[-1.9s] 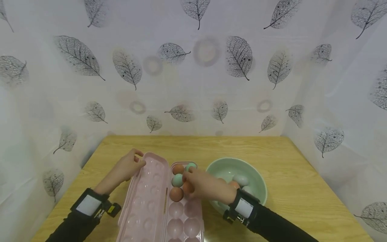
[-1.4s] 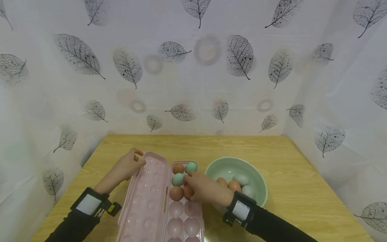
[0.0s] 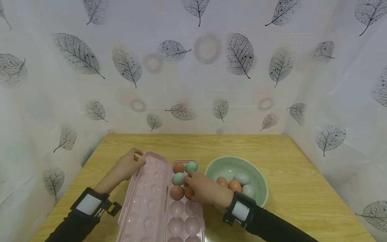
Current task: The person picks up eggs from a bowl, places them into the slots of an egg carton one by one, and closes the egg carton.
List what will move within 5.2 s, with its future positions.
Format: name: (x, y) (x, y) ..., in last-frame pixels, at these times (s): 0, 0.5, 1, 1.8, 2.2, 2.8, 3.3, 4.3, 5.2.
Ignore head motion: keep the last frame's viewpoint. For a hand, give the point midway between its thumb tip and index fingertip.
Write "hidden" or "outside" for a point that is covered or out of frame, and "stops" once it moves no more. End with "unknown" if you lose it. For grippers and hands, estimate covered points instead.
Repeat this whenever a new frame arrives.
right hand: (187, 192) (188, 187) (187, 179) (204, 172) (214, 168) (217, 171) (217, 176) (219, 186) (221, 183)

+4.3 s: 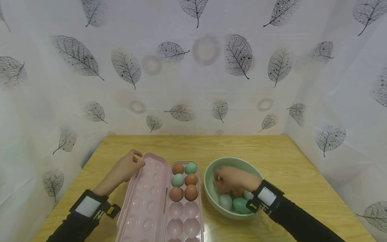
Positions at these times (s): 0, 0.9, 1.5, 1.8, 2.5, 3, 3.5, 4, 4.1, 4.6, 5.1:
brown egg: (221, 186) (220, 183) (220, 181) (221, 181) (220, 177) (221, 178) (219, 178) (218, 178) (218, 178) (217, 178) (214, 178)
right hand: (219, 187) (221, 184) (221, 184) (220, 185) (219, 178) (219, 179) (218, 179) (217, 179) (217, 179) (216, 179) (213, 179)

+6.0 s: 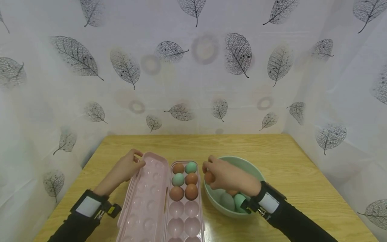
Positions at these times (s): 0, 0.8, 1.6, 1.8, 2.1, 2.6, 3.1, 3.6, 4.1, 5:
brown egg: (209, 177) (203, 178) (184, 187) (179, 191) (175, 194) (173, 200) (173, 205) (173, 208) stops
right hand: (208, 179) (201, 179) (183, 190) (177, 193) (173, 195) (172, 202) (172, 207) (173, 211) stops

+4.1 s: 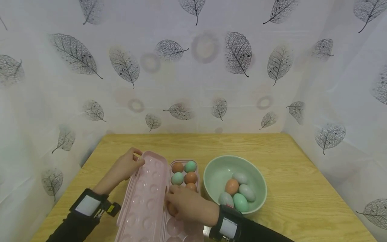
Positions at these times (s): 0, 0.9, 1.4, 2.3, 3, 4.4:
right hand: (172, 210) (171, 212) (171, 208) (169, 192) (179, 185) (200, 177)

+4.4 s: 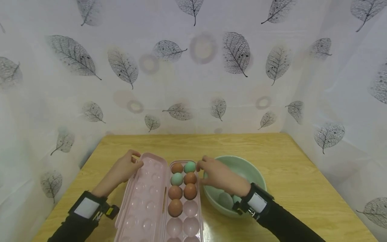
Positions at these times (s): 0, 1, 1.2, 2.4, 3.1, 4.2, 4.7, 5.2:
right hand: (199, 177) (214, 173) (217, 172) (233, 177) (235, 179) (232, 178) stops

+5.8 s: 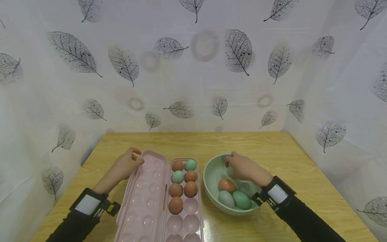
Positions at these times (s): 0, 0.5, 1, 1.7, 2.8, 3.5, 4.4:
pale grey egg: (231, 171) (229, 170) (228, 170) (224, 171) (215, 175) (208, 177) (198, 183)
right hand: (229, 173) (228, 171) (226, 173) (220, 175) (214, 177) (208, 179) (198, 185)

